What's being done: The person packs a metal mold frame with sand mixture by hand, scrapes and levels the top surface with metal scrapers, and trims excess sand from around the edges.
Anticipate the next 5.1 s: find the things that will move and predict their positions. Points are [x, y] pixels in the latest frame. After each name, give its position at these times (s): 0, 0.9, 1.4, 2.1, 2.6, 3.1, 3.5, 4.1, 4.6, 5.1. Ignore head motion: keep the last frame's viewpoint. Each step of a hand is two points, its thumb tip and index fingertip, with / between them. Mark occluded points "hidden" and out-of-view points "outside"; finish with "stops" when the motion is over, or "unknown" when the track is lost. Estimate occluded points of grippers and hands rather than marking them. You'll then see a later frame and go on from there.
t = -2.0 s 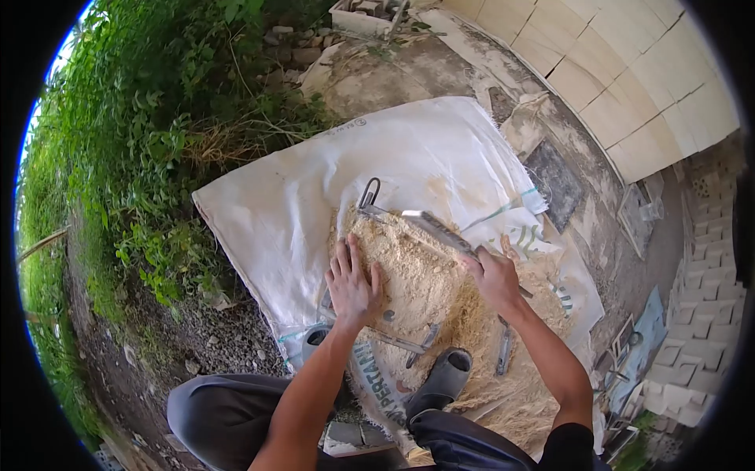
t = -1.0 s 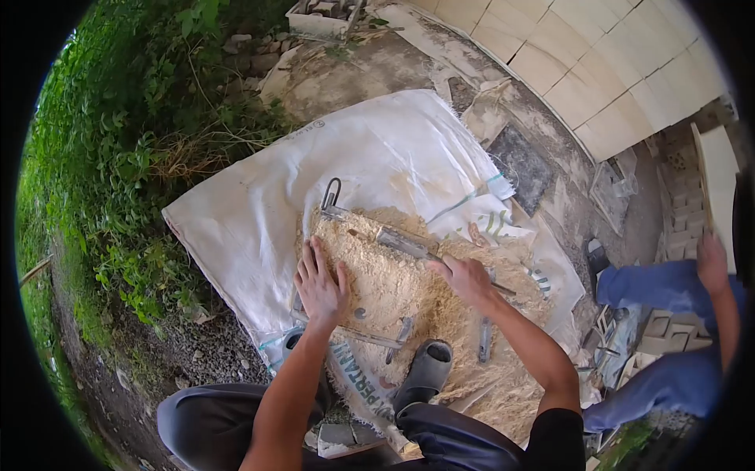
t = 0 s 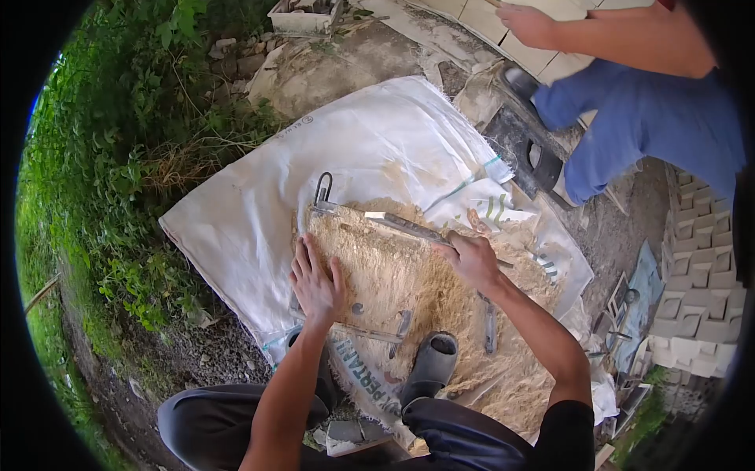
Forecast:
long-handled flat metal tamping scraper: [427, 234] [449, 225] [444, 235] [442, 230] [441, 234] [432, 225] [377, 233] [376, 222] [375, 225] [371, 221]
left hand: [334, 261]/[305, 237] [414, 300]/[419, 268] [374, 249]/[374, 244] [350, 240]/[351, 223] [347, 235]/[352, 220] [345, 226]/[338, 200] [329, 257]/[301, 234] [331, 255]/[301, 232] unknown
right hand: [434, 247]/[450, 248] [454, 244]/[458, 253] [451, 249]/[464, 265] [448, 248]/[455, 258] [448, 252]/[455, 264] [439, 242]/[450, 258] [385, 244]/[402, 243] [387, 236]/[409, 238] [382, 241]/[405, 240] [376, 238]/[400, 236]

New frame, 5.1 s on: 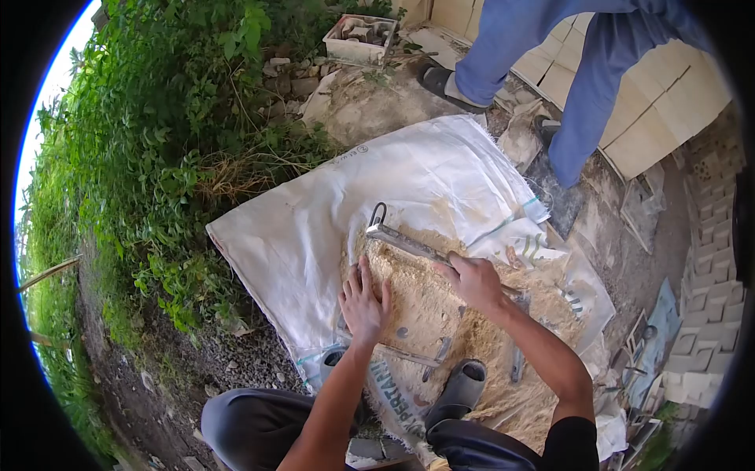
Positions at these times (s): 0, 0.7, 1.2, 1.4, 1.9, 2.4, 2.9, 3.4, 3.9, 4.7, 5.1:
long-handled flat metal tamping scraper: [428, 253] [428, 263] [443, 262] [451, 271] [448, 268] [463, 275] [471, 275] [470, 276] [460, 268] [442, 263] [448, 269]
right hand: [433, 269]/[452, 268] [434, 272]/[455, 274] [453, 277]/[476, 281] [458, 284]/[476, 285] [458, 282]/[476, 285] [470, 288]/[486, 287] [478, 289]/[497, 291] [479, 289]/[495, 290] [465, 286]/[480, 284] [448, 274]/[469, 278] [457, 279]/[476, 285]

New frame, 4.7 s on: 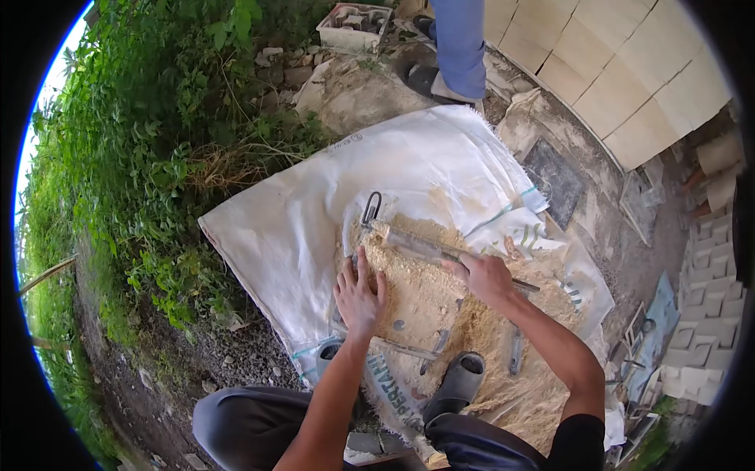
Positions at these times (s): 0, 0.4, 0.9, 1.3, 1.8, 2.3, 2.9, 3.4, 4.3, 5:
long-handled flat metal tamping scraper: [439, 253] [445, 259] [514, 302] [512, 300] [595, 293] [441, 336] [461, 353] [460, 359] [432, 343] [452, 339]
left hand: [379, 274]/[357, 247] [381, 274]/[361, 247] [419, 239]/[404, 217] [473, 312]/[480, 305] [402, 307]/[408, 280] [412, 330]/[414, 298] [412, 326]/[415, 297] stops
right hand: [445, 265]/[467, 269] [455, 270]/[474, 276] [509, 303]/[503, 314] [509, 304]/[502, 321] [592, 320]/[584, 326] [421, 368]/[422, 372] [433, 380]/[434, 380] [430, 381]/[436, 377] [418, 371]/[419, 374] [430, 366]/[432, 371]

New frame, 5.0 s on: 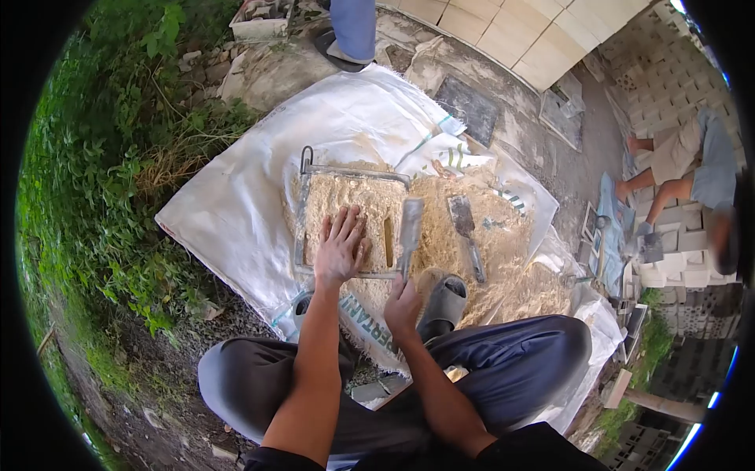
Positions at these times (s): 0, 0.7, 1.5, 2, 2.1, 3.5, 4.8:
long-handled flat metal tamping scraper: [407, 247] [404, 253] [407, 252] [414, 252] [398, 260] [393, 264] [411, 231]
right hand: [396, 278]/[400, 284] [391, 279]/[393, 289] [390, 279]/[392, 287] [396, 278]/[398, 285] [390, 283]/[390, 292] [386, 292]/[389, 301] [396, 256]/[395, 271]

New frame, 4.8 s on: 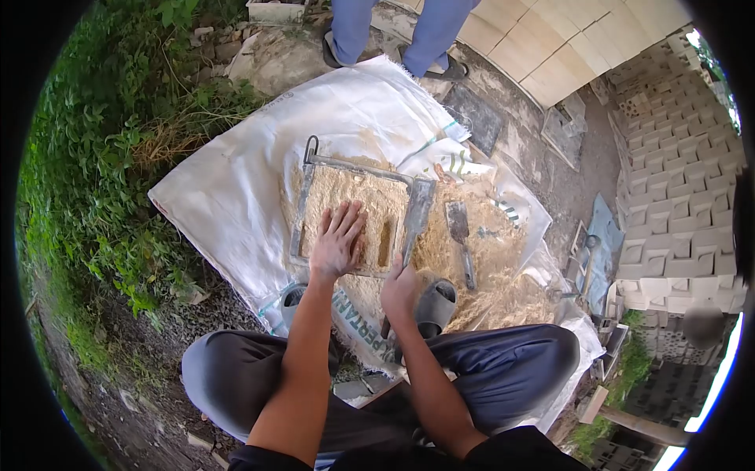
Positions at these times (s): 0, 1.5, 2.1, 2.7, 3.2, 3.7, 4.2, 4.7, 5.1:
long-handled flat metal tamping scraper: [412, 232] [395, 237] [402, 249] [457, 163] [469, 147] [502, 186] [417, 212] [361, 215] [358, 234]
right hand: [395, 256]/[392, 270] [391, 258]/[395, 271] [397, 275]/[398, 292] [460, 180]/[463, 203] [462, 166]/[451, 188] [499, 195]/[485, 217] [396, 255]/[390, 261] [356, 254]/[361, 264] [373, 251]/[386, 257]

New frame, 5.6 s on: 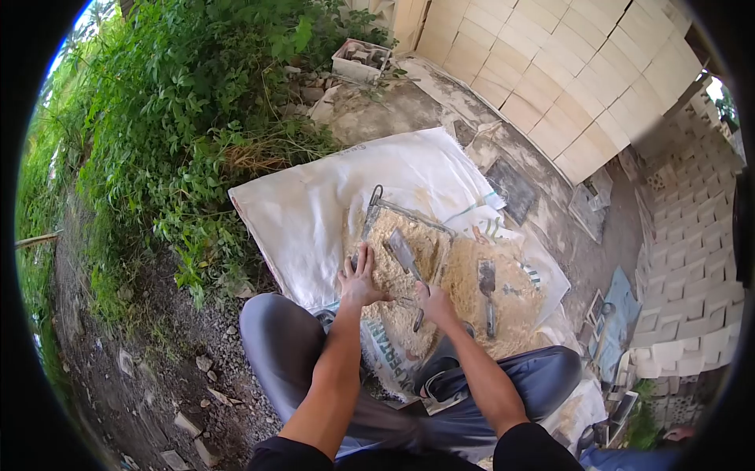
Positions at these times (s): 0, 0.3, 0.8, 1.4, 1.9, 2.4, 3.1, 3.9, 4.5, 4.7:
long-handled flat metal tamping scraper: [409, 264] [413, 260] [415, 254] [408, 238] [393, 218] [386, 245] [371, 257] [392, 222] [366, 269] [374, 262]
right hand: [420, 284]/[426, 296] [413, 282]/[416, 293] [415, 272]/[416, 281] [415, 260]/[422, 273] [375, 246]/[375, 257] [366, 271]/[363, 281] [357, 278]/[357, 289] [375, 250]/[373, 261] [354, 290]/[355, 300] [361, 285]/[357, 295]

